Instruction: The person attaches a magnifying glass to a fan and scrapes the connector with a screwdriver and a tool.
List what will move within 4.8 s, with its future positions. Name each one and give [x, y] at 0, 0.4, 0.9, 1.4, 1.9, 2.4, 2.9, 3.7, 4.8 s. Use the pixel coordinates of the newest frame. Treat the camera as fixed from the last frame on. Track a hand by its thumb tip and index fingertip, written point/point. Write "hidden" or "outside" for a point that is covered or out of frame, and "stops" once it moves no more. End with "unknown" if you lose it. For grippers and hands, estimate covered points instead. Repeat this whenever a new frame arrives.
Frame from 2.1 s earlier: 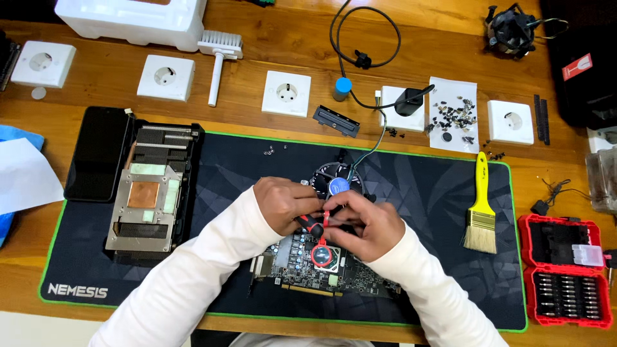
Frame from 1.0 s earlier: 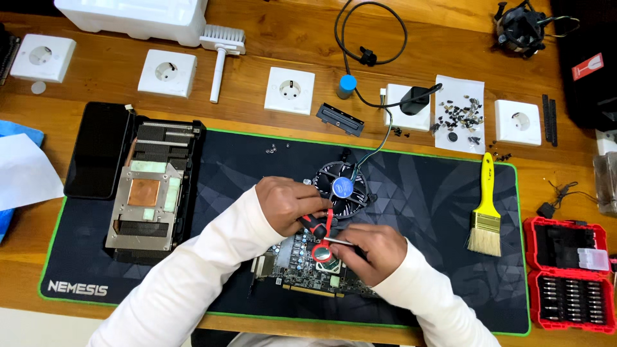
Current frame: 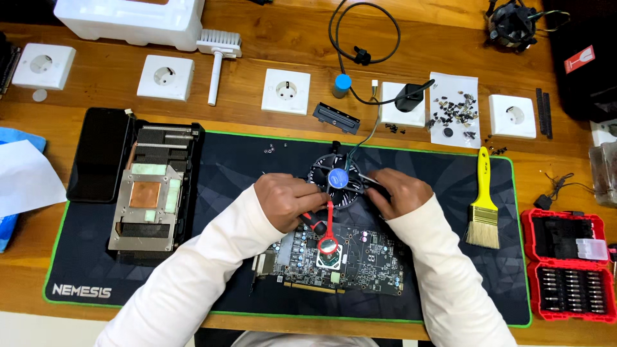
red and black screwdriver: [313, 223] [313, 225] [313, 222] [314, 216] [313, 218] [313, 222] [311, 224] [313, 223] [300, 183]
thin metal spudger tool: [370, 180] [362, 194] [348, 215] [349, 217] [345, 230] [343, 229] [335, 235] [344, 226] [364, 218]
left hand: [327, 204]/[324, 201] [327, 205]/[324, 203] [328, 206]/[324, 204] [329, 208]/[324, 202] [326, 207]/[329, 198] [315, 201]/[326, 201] [316, 202]/[326, 202] [316, 202]/[326, 201] [292, 189]/[312, 171]
right hand: [368, 189]/[367, 179] [357, 207]/[358, 209] [330, 220]/[337, 228] [332, 225]/[335, 227] [327, 239]/[333, 242] [324, 238]/[343, 246] [324, 240]/[330, 243] [328, 235]/[333, 218] [341, 228]/[341, 214]

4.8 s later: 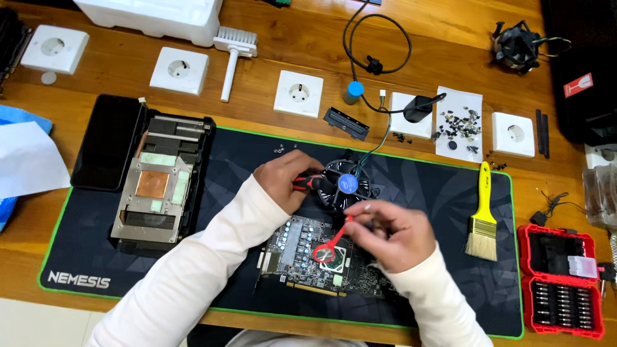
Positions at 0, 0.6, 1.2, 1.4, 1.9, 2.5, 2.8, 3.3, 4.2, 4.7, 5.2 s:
small red magnifying glass: [332, 243] [330, 228] [321, 224] [320, 225] [320, 229] [314, 230] [325, 228] [333, 240] [325, 242] [332, 242] [335, 244]
thin metal spudger tool: [370, 220] [363, 201] [354, 194] [350, 198] [346, 213] [340, 223] [358, 224] [364, 216] [347, 213] [347, 206] [351, 208]
left hand: [298, 187]/[320, 171] [309, 189]/[316, 177] [314, 190]/[321, 180] [317, 196]/[323, 181] [314, 193]/[322, 181] [314, 191]/[322, 181] [314, 192]/[321, 180] [315, 191]/[320, 181] [315, 193]/[321, 181] [316, 192]/[322, 182] [318, 199]/[317, 180]
right hand: [346, 227]/[347, 214] [344, 208]/[344, 196] [346, 205]/[339, 202] [348, 204]/[337, 205] [335, 230]/[329, 213] [330, 226]/[324, 225] [348, 228]/[341, 224] [353, 226]/[345, 223] [345, 221]/[334, 224] [345, 213]/[334, 215] [348, 215]/[339, 216]

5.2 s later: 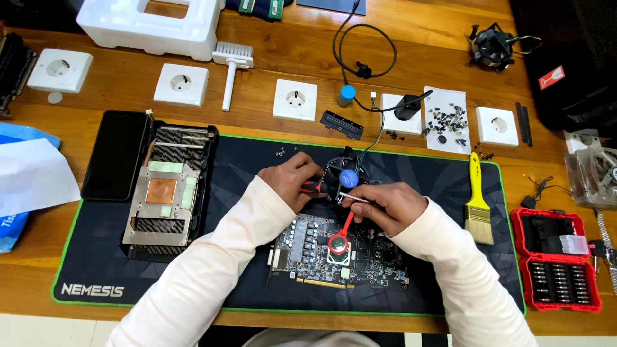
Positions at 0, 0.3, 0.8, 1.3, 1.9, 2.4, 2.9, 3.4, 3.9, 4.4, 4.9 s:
red and black screwdriver: [312, 189] [312, 190] [314, 191] [314, 190] [312, 190] [310, 189] [284, 183] [295, 189] [305, 191] stops
thin metal spudger tool: [356, 199] [352, 200] [357, 199] [348, 203] [348, 205] [360, 201] [450, 169] [450, 197] [377, 217] stops
left hand: [322, 196]/[320, 178] [324, 198]/[316, 180] [321, 198]/[318, 180] [314, 198]/[318, 179] [324, 200]/[316, 182] [322, 200]/[317, 181] [311, 174]/[305, 185] [316, 199]/[314, 186] [314, 206]/[308, 197] stops
right hand: [354, 206]/[345, 208] [351, 207]/[343, 210] [355, 206]/[345, 209] [346, 209]/[342, 210] [347, 211]/[340, 211] [358, 211]/[349, 202] [443, 183]/[423, 185] [460, 190]/[444, 194] [388, 216]/[381, 215] [383, 217]/[376, 216] [381, 220]/[374, 218]

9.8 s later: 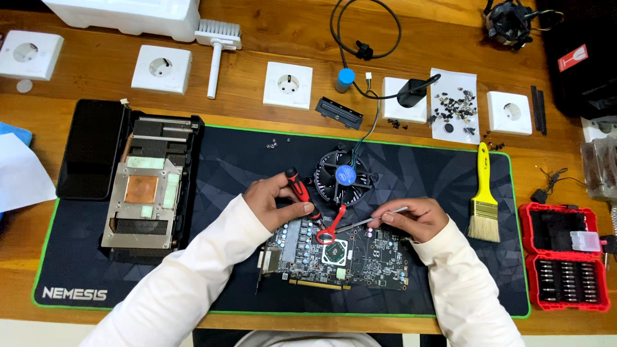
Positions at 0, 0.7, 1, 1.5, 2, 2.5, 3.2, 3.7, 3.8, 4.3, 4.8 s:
red and black screwdriver: [301, 192] [299, 190] [290, 181] [269, 174] [267, 173] [280, 181] [295, 189] [293, 192] [293, 192] [299, 206] [299, 207]
thin metal spudger tool: [372, 219] [373, 218] [390, 208] [447, 210] [449, 190] [432, 203] [382, 210] [388, 212] [386, 213] [375, 217] [373, 219]
left hand: [311, 209]/[305, 199] [309, 208]/[302, 197] [300, 194]/[294, 186] [274, 169]/[279, 171] [276, 171]/[276, 167] [293, 182]/[288, 178] [307, 195]/[303, 185] [303, 196]/[302, 195] [304, 197]/[300, 189] [310, 214]/[308, 204] [308, 213]/[308, 204]
right hand: [380, 218]/[373, 218] [382, 216]/[375, 216] [403, 200]/[396, 200] [468, 178]/[448, 197] [480, 179]/[461, 179] [446, 200]/[442, 194] [391, 204]/[383, 205] [397, 202]/[390, 211] [395, 204]/[388, 211] [382, 215]/[372, 222] [381, 217]/[370, 223]

